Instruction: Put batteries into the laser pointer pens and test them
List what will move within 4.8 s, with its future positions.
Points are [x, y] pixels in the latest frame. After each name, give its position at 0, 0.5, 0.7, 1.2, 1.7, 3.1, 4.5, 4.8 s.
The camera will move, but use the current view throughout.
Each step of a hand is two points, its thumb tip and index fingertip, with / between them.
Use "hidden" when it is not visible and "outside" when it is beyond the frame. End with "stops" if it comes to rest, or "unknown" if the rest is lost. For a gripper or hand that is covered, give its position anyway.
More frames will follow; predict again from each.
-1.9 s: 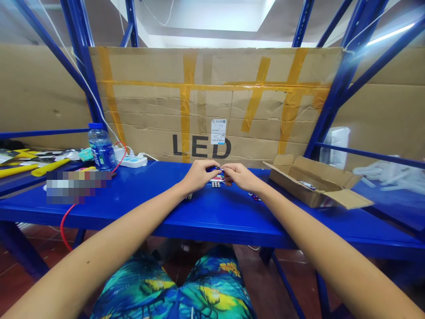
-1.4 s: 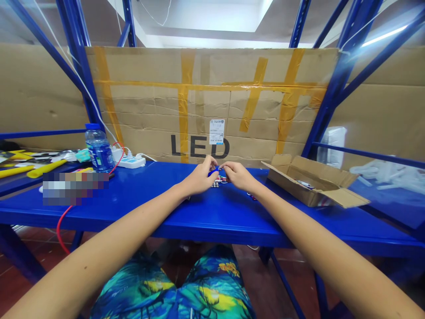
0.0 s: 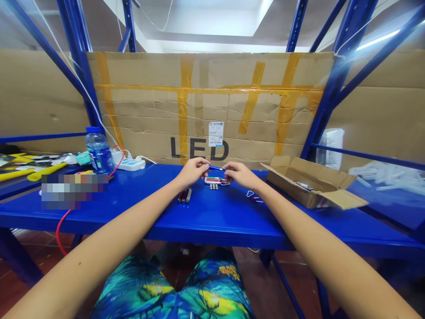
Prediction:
left hand: [212, 165]/[210, 166] [205, 151]/[213, 162] [192, 144]/[211, 156] stops
right hand: [224, 172]/[221, 172] [217, 174]/[213, 175] [217, 174]/[212, 174] [217, 175]/[212, 175] [218, 175]/[211, 175] [218, 176]/[211, 173] [220, 172]/[214, 173] [220, 171]/[216, 174]

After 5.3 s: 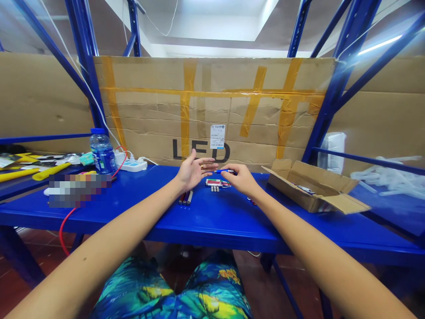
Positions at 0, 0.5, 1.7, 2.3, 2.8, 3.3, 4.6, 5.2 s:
blue laser pointer pen: [223, 172] [223, 173] [219, 173] [216, 179] [213, 179] hidden hidden hidden
silver laser pointer pen: [190, 198] [190, 198] [190, 198] [190, 198] [190, 198] [190, 198] [227, 184] [223, 177]
left hand: [195, 148]/[215, 160] [196, 147]/[215, 160] [214, 172]/[213, 173] [212, 178]/[211, 179] [200, 180]/[200, 181] [191, 190]/[192, 188] [208, 189]/[209, 190] [204, 189]/[207, 190]
right hand: [222, 172]/[219, 175] [220, 173]/[218, 175] [226, 175]/[224, 177] [223, 178]/[223, 180] [217, 176]/[215, 180] [196, 196]/[189, 200] [231, 188]/[227, 183] [223, 181]/[221, 178]

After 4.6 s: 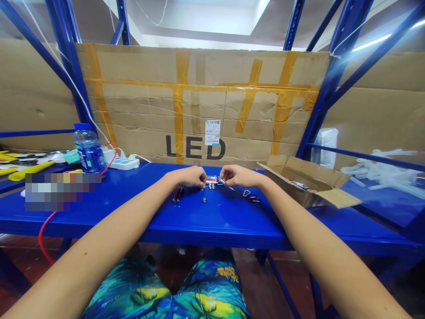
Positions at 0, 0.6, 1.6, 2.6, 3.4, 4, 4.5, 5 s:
silver laser pointer pen: [222, 181] [218, 174] [219, 172] [218, 180] [221, 167] stops
silver button battery: [203, 187] [202, 188] [218, 168] hidden hidden hidden hidden hidden
silver button battery: hidden hidden hidden [211, 185] [218, 166] [218, 167] hidden hidden
left hand: [203, 187]/[204, 188] [198, 187]/[202, 188] [214, 170]/[217, 170] [211, 187]/[210, 185] [218, 172]/[218, 173] [218, 171]/[219, 170] [218, 172]/[219, 171] [205, 175]/[208, 177]
right hand: [227, 185]/[222, 180] [218, 177]/[216, 175] [218, 175]/[218, 172] [224, 181]/[216, 183] [221, 172]/[219, 169] stops

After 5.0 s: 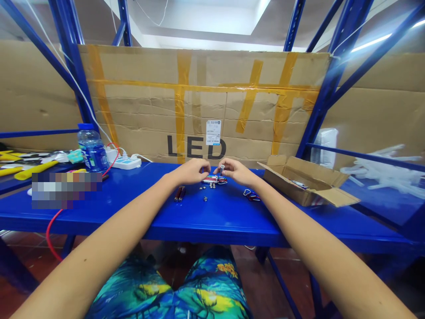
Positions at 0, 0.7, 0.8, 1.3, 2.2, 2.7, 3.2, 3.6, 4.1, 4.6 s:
silver laser pointer pen: [220, 169] [217, 178] [216, 176] [219, 176] [216, 176] [216, 176] [215, 174] stops
small silver pen end cap: [206, 199] [206, 199] [206, 199] [206, 199] [206, 199] [205, 197] [207, 168] [211, 171] hidden hidden
left hand: [206, 175]/[209, 176] [209, 174]/[210, 175] [212, 171]/[213, 171] [208, 174]/[212, 176] [214, 172]/[217, 173] [203, 197]/[205, 199] [208, 174]/[209, 175] [212, 172]/[211, 173] stops
right hand: [220, 174]/[220, 169] [218, 183]/[216, 179] [217, 182]/[216, 178] [219, 182]/[217, 177] [215, 183]/[214, 178] [218, 180]/[216, 178] [213, 179]/[215, 179] [213, 175]/[215, 175] [219, 173]/[216, 172] [215, 174]/[217, 173]

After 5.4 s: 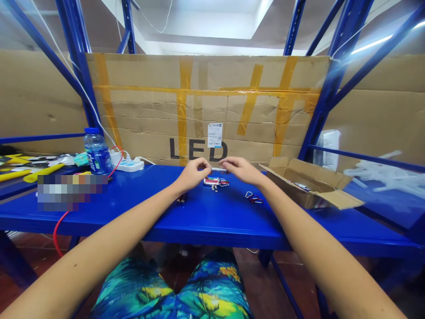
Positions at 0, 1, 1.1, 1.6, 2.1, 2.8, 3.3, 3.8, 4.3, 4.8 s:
silver laser pointer pen: [218, 169] [219, 178] [218, 175] [217, 174] [212, 174] [210, 175] [215, 170] [211, 170] [217, 172] [217, 170]
left hand: [211, 170]/[209, 170] [215, 170]/[217, 167] [216, 173]/[218, 171] [215, 172]/[217, 174] [214, 176]/[216, 160] [213, 175]/[212, 173] [210, 169]/[211, 170] [212, 171]/[213, 167] [202, 150]/[212, 158] [191, 145]/[210, 157]
right hand: [223, 164]/[223, 169] [220, 177]/[223, 178] [219, 177]/[223, 177] [217, 174]/[223, 174] [220, 172]/[222, 175] [222, 174]/[220, 175] [224, 169]/[222, 171] [217, 173]/[216, 177] [219, 170]/[223, 178] [221, 168]/[224, 175]

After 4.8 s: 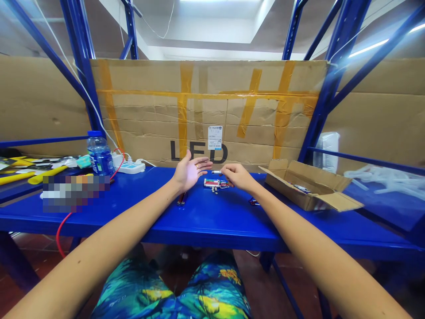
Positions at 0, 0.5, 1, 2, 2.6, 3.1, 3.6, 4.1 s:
left hand: [192, 148]/[210, 159] [192, 149]/[210, 160] [191, 149]/[210, 160] [191, 149]/[211, 160] [192, 148]/[210, 160] [217, 169]/[218, 169] [212, 172]/[213, 173] [211, 178]/[211, 178]
right hand: [221, 170]/[224, 177] [222, 170]/[225, 178] [222, 170]/[225, 178] [223, 169]/[225, 176] [222, 170]/[225, 177] [220, 170]/[220, 170] [222, 172]/[221, 175] [221, 178]/[221, 179]

